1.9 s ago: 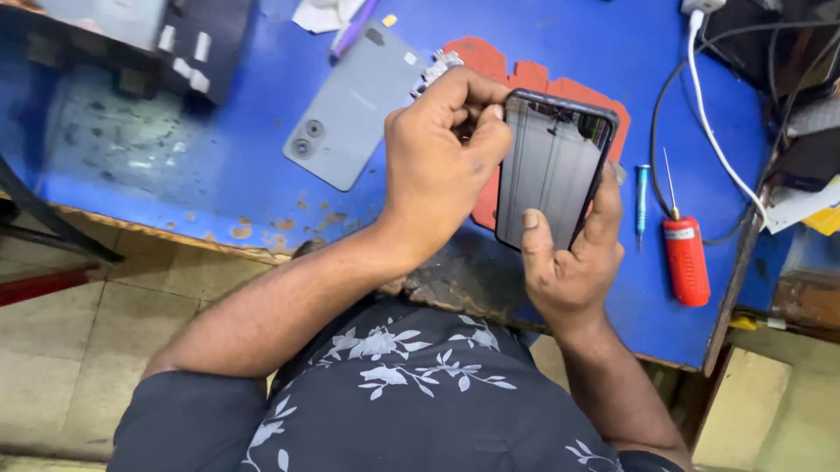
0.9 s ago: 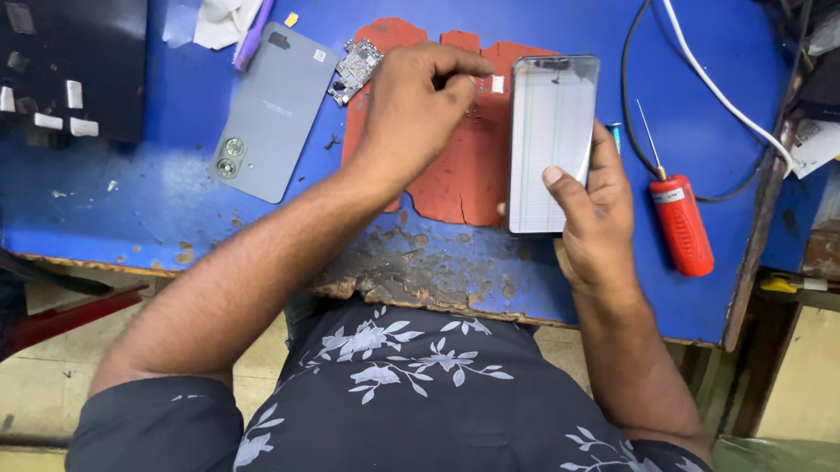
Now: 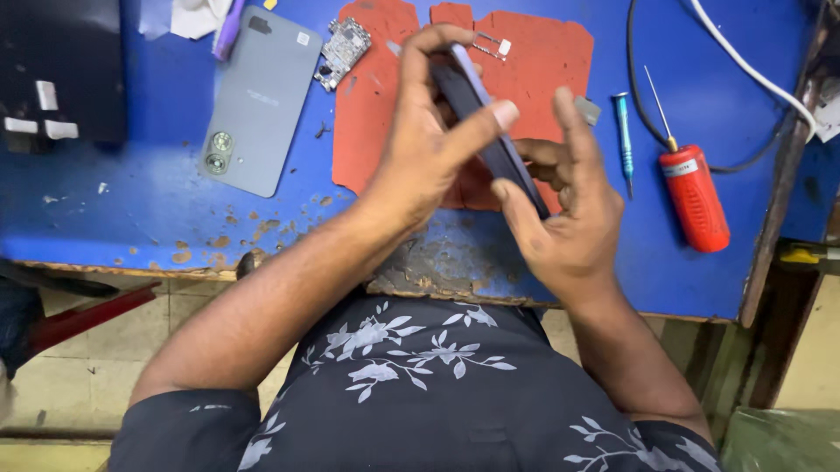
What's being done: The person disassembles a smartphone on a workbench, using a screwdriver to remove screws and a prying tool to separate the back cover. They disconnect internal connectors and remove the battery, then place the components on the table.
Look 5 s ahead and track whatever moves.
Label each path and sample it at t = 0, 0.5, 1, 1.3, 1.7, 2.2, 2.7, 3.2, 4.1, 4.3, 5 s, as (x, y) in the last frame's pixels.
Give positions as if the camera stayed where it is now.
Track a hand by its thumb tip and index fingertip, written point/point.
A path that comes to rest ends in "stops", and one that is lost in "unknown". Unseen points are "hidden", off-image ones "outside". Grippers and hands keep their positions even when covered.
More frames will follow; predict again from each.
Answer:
smartphone body: (488, 131) (466, 118) (468, 125) (469, 126) (471, 125) (471, 126) (477, 133) (487, 131) (509, 150) (525, 161) (515, 149)
grey phone mid-frame: (493, 125) (470, 116) (472, 123) (475, 124) (477, 124) (478, 122) (486, 127) (502, 123) (521, 126) (541, 140) (519, 139)
left hand: (509, 113)/(464, 33) (475, 102)/(422, 34) (475, 107)/(422, 43) (481, 106)/(424, 33) (488, 111)/(430, 32) (489, 117)/(434, 40) (505, 135)/(452, 58) (485, 151)/(468, 73) (546, 188)/(519, 103) (549, 192)/(547, 114) (533, 180)/(601, 135)
right hand: (508, 186)/(567, 103) (537, 210)/(597, 149) (533, 213)/(595, 152) (534, 210)/(589, 153) (534, 212)/(582, 157) (531, 211)/(575, 158) (529, 206)/(575, 155) (527, 167)/(593, 104) (550, 136)/(590, 72) (571, 150)/(637, 78) (584, 146)/(645, 26)

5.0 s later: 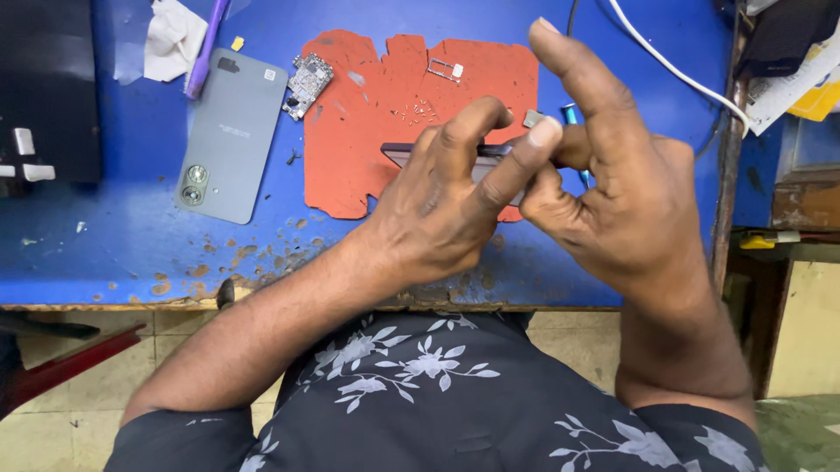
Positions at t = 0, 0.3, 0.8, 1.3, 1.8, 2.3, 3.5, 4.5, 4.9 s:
smartphone body: (470, 160) (476, 156) (430, 140) (419, 149) (429, 149) (439, 161) (446, 175) (449, 182) (460, 210)
grey phone mid-frame: (472, 151) (481, 143) (432, 136) (425, 141) (441, 140) (446, 137) (446, 165) (458, 179) (463, 203)
left hand: (499, 188)/(539, 141) (501, 185)/(527, 116) (413, 110)/(361, 69) (447, 139)/(379, 92) (452, 168)/(401, 103) (491, 179)/(430, 115) (458, 189)/(492, 155) (473, 201)/(512, 176) (416, 236)/(452, 147)
right hand: (532, 152)/(559, 45) (566, 133)/(595, 46) (522, 211)/(568, 176) (487, 194)/(508, 136) (466, 162)/(507, 101) (466, 162)/(527, 103) (505, 196)/(537, 104) (514, 188)/(540, 114) (522, 228)/(529, 222)

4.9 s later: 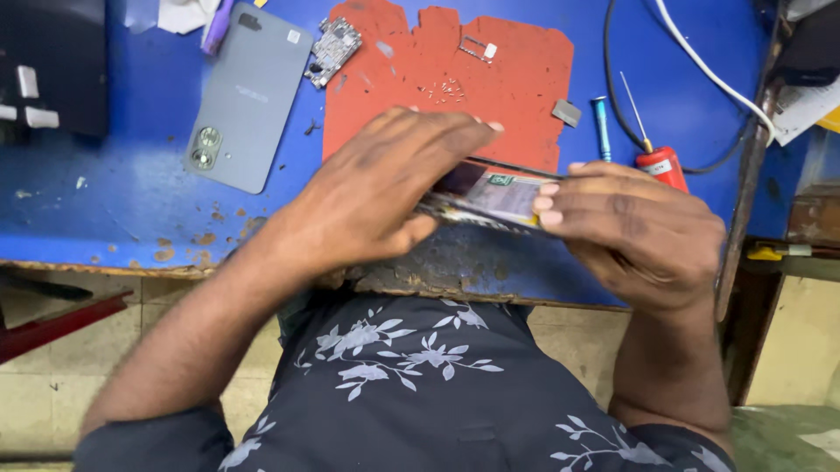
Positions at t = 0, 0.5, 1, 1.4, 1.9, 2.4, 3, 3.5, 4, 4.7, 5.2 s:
smartphone body: (483, 194) (453, 171) (454, 172) (442, 168) stops
grey phone mid-frame: (488, 186) (452, 169) (452, 170) (388, 95) (293, 88) (288, 86) (298, 89) (405, 51) (398, 48) (383, 42) (383, 42)
yellow-edged phone battery: (499, 197) (460, 172) stops
small copper flex cable: hidden (430, 190) (427, 194) (425, 191) (432, 190) (435, 193) (474, 159) (468, 136) (460, 132) (445, 111) (437, 114)
left hand: (432, 218)/(485, 125) (421, 224)/(455, 120) (392, 211)/(436, 126) (349, 170)/(334, 72) (300, 150)/(237, 53) (302, 144)/(229, 53) (315, 135)/(241, 51) (391, 72)/(383, 78) unknown
right hand: (547, 217)/(557, 211) (510, 202)/(512, 200) (515, 200)/(501, 196) (522, 164)/(520, 157) (421, 195)/(422, 178) (428, 195)/(431, 182) (491, 159)/(494, 159) (501, 119)/(506, 112) (464, 140)/(477, 129) (468, 120)/(466, 98) (454, 130)/(450, 105)

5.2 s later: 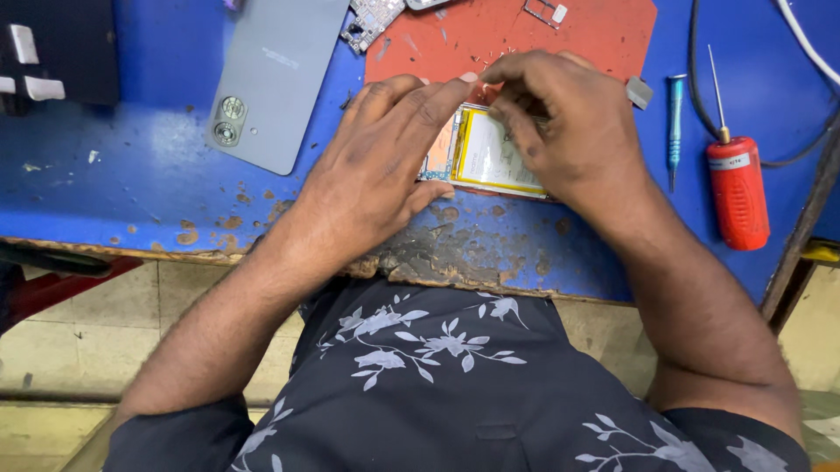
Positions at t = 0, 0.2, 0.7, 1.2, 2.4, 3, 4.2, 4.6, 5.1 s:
smartphone body: (479, 148) (493, 151) (478, 123) (464, 130) (486, 160) (466, 128) (444, 130) (428, 120) (429, 129)
yellow-edged phone battery: (493, 152) (506, 153) (499, 132) (462, 171) (481, 191) (471, 169) (464, 166) (452, 156) (462, 158)
small copper flex cable: (486, 87) (512, 61) outside stops
left hand: (449, 196)/(464, 78) (444, 197)/(462, 84) (457, 192)/(416, 48) (387, 87)/(498, 97) (458, 127)/(526, 116) (392, 83)/(501, 79) (470, 173)/(465, 84) (463, 170)/(462, 89) (473, 170)/(465, 91)
right hand: (500, 105)/(500, 76) (569, 48)/(571, 26) (501, 196)/(531, 73) (527, 138)/(541, 125) (523, 146)/(543, 133) (516, 170)/(550, 145) (519, 148)/(543, 153) (538, 138)/(546, 129) (511, 147)/(533, 149)

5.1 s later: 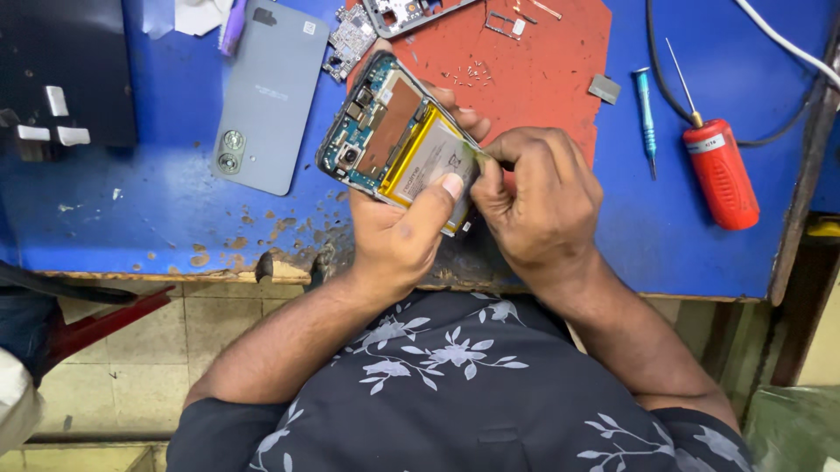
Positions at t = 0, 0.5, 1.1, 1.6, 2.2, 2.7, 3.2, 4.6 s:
smartphone body: (404, 144) (411, 145) (423, 150) (417, 153) (411, 157) (392, 154) (401, 165) (396, 182)
yellow-edged phone battery: (434, 168) (437, 168) (448, 179) (439, 184) (438, 189) (423, 187) (432, 192) (424, 192)
left hand: (448, 179)/(431, 107) (450, 201)/(427, 101) (459, 212)/(455, 123) (429, 206)/(443, 89) (418, 163)/(454, 140) (393, 180)/(433, 131) (422, 210)/(409, 110) (424, 219)/(386, 115)
right hand: (483, 154)/(501, 154) (469, 167)/(489, 132) (489, 135)/(509, 137) (485, 142)/(495, 120) (477, 166)/(522, 163) (478, 188)/(496, 139) (469, 192)/(486, 190) (459, 191)/(474, 186)

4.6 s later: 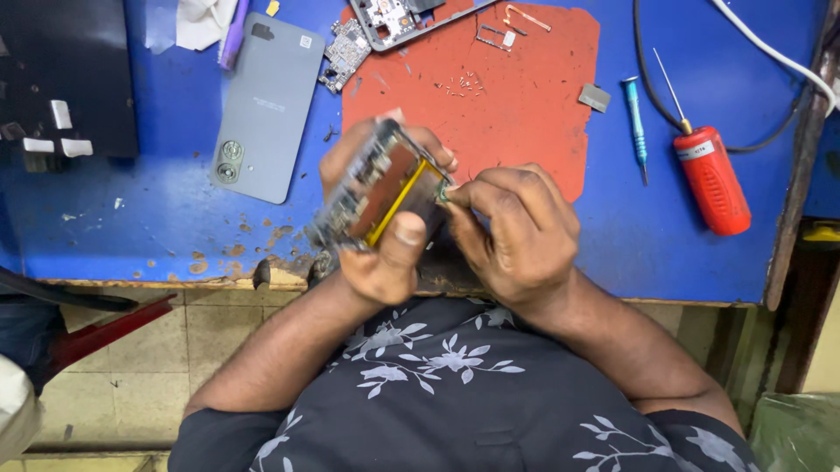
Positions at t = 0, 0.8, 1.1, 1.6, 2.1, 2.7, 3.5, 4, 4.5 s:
smartphone body: (387, 190) (378, 157) (378, 160) (385, 160) (382, 160) (384, 154) (426, 150) (433, 170) (435, 191)
yellow-edged phone battery: (415, 199) (404, 186) (407, 188) (410, 188) (407, 189) (405, 182) (434, 181) (438, 201) (434, 225)
left hand: (415, 225)/(377, 127) (435, 181)/(379, 96) (430, 188)/(387, 89) (318, 179)/(412, 86) (310, 167)/(416, 90) (319, 160)/(410, 92) (391, 166)/(443, 129) (381, 139)/(472, 154) (380, 129)/(488, 148)
right hand: (451, 198)/(465, 193) (465, 183)/(478, 139) (472, 172)/(485, 148) (478, 176)/(503, 156) (464, 180)/(456, 153) (454, 187)/(483, 174) (437, 212)/(482, 184) (462, 206)/(488, 203) (466, 238)/(492, 244)

